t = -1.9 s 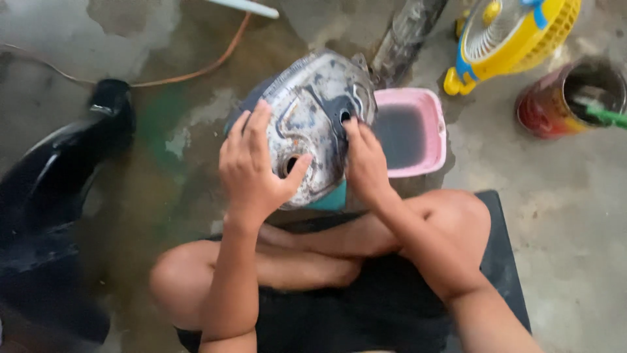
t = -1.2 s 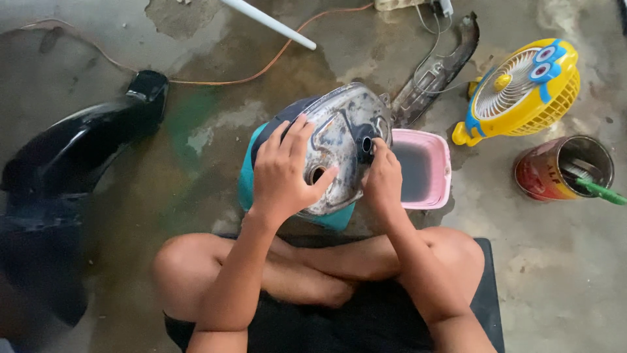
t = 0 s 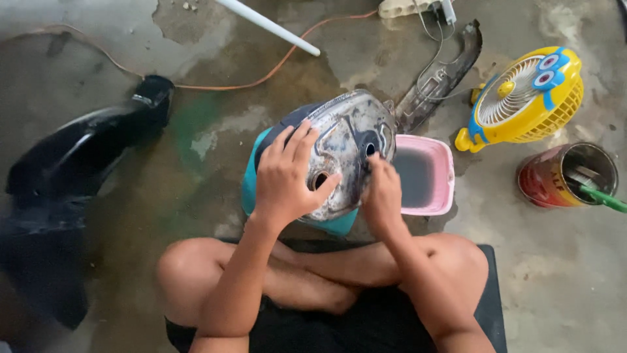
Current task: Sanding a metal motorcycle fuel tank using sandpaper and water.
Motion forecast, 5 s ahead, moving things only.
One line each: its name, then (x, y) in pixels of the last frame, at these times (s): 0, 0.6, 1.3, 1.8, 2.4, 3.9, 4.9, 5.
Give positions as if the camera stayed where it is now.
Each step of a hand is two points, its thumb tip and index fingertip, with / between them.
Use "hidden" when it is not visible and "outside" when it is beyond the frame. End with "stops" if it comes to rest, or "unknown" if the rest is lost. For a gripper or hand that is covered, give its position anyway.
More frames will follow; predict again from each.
worn metal motorcycle fuel tank: (330, 154) (334, 153) (350, 149) (353, 145) (341, 143) (354, 150) stops
dark folded piece of sandpaper: hidden hidden hidden hidden (373, 150) (411, 156) (393, 155) (395, 149)
left hand: (336, 174)/(315, 129) (335, 172)/(315, 127) (336, 170)/(319, 130) (339, 167)/(320, 125) (350, 171)/(321, 125) (335, 167)/(322, 129) (343, 166)/(326, 127) (345, 168)/(325, 129)
right hand: (374, 175)/(370, 154) (382, 169)/(382, 150) (404, 171)/(402, 167) (372, 175)/(376, 153) (370, 171)/(376, 141) (421, 156)/(427, 146) (380, 183)/(378, 163) (381, 175)/(380, 156)

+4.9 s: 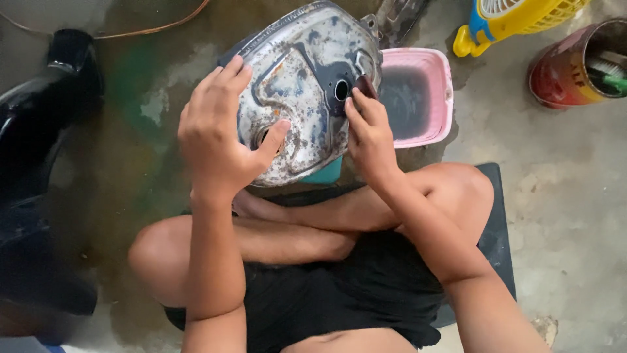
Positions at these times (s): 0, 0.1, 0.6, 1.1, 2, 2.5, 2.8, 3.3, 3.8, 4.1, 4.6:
worn metal motorcycle fuel tank: (299, 91) (297, 91) (283, 98) (278, 97) (286, 95) (281, 90) (280, 88) (280, 92) (283, 96) (282, 95) (278, 93)
dark folded piece of sandpaper: (364, 86) (365, 79) (361, 77) (360, 76) (371, 76) (355, 91) (351, 93) stops
right hand: (355, 125)/(347, 101) (354, 115)/(348, 91) (356, 109)/(349, 88) (353, 109)/(347, 88) (357, 108)/(351, 83) (345, 122)/(338, 102) (340, 114)/(337, 102) (345, 114)/(337, 98) (341, 109)/(334, 96) (343, 110)/(336, 99) (349, 109)/(340, 97)

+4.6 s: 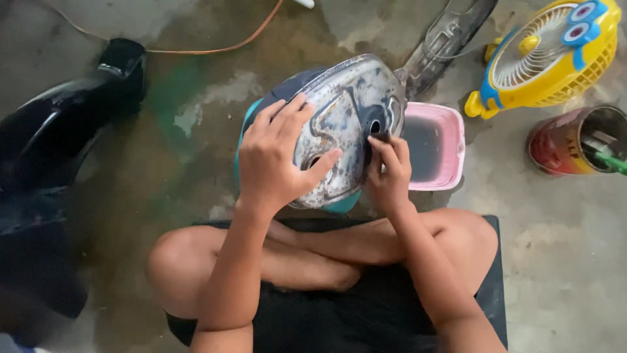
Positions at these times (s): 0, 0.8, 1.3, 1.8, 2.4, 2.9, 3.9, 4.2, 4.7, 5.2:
worn metal motorcycle fuel tank: (335, 130) (329, 136) (328, 135) (326, 138) (324, 137) (330, 136) (323, 136) (324, 138) (324, 140) (329, 136)

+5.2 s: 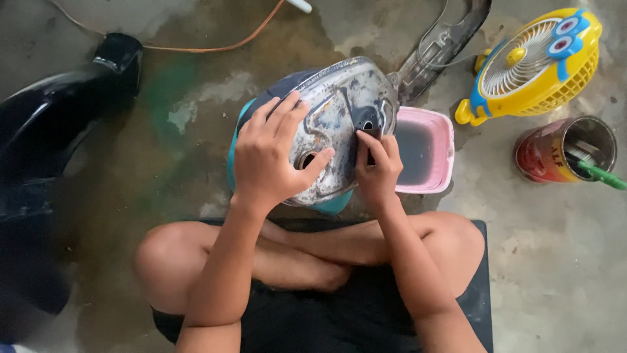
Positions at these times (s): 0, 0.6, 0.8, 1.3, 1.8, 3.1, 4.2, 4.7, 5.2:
dark folded piece of sandpaper: (370, 139) (375, 135) (378, 130) (379, 130) (377, 139) (372, 145) (373, 145) (368, 136) (374, 149)
right hand: (364, 142)/(361, 132) (363, 127)/(370, 120) (366, 121)/(372, 116) (366, 121)/(372, 117) (365, 129)/(368, 126) (364, 138)/(366, 133) (367, 140)/(364, 137) (366, 142)/(361, 136) (369, 147)/(367, 140)

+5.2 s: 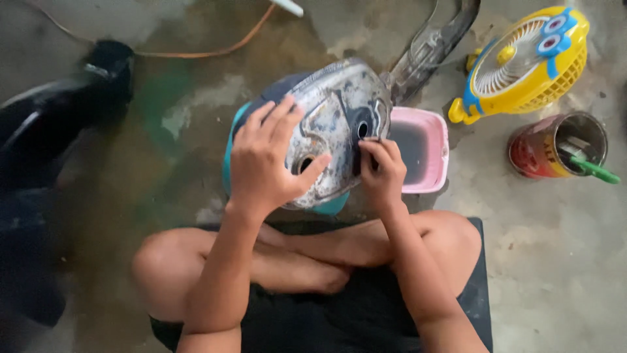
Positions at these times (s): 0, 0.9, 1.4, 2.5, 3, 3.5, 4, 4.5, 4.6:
dark folded piece of sandpaper: (371, 151) (371, 154) (380, 142) (380, 136) (381, 135) (382, 143) (383, 144) (381, 150) (385, 142)
right hand: (366, 149)/(363, 143) (363, 145)/(367, 138) (370, 134)/(374, 128) (372, 128)/(374, 123) (372, 127)/(377, 121) (374, 138)/(377, 131) (373, 136)/(377, 130) (372, 140)/(376, 135) (373, 136)/(377, 129)

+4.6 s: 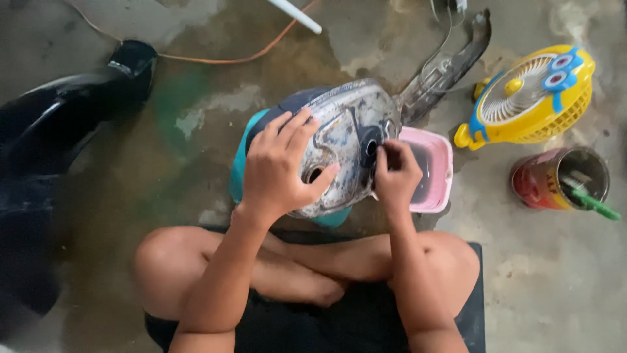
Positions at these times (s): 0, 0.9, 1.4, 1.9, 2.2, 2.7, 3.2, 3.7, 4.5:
dark folded piece of sandpaper: (391, 157) (391, 150) (388, 151) (388, 155) (388, 160) (384, 149) (386, 161) (392, 159) (373, 178)
right hand: (380, 151)/(384, 144) (385, 144)/(394, 133) (381, 144)/(384, 138) (381, 150)/(394, 133) (382, 155)/(396, 141) (378, 144)/(392, 131) (378, 152)/(389, 146) (383, 151)/(387, 150) (379, 156)/(378, 162)

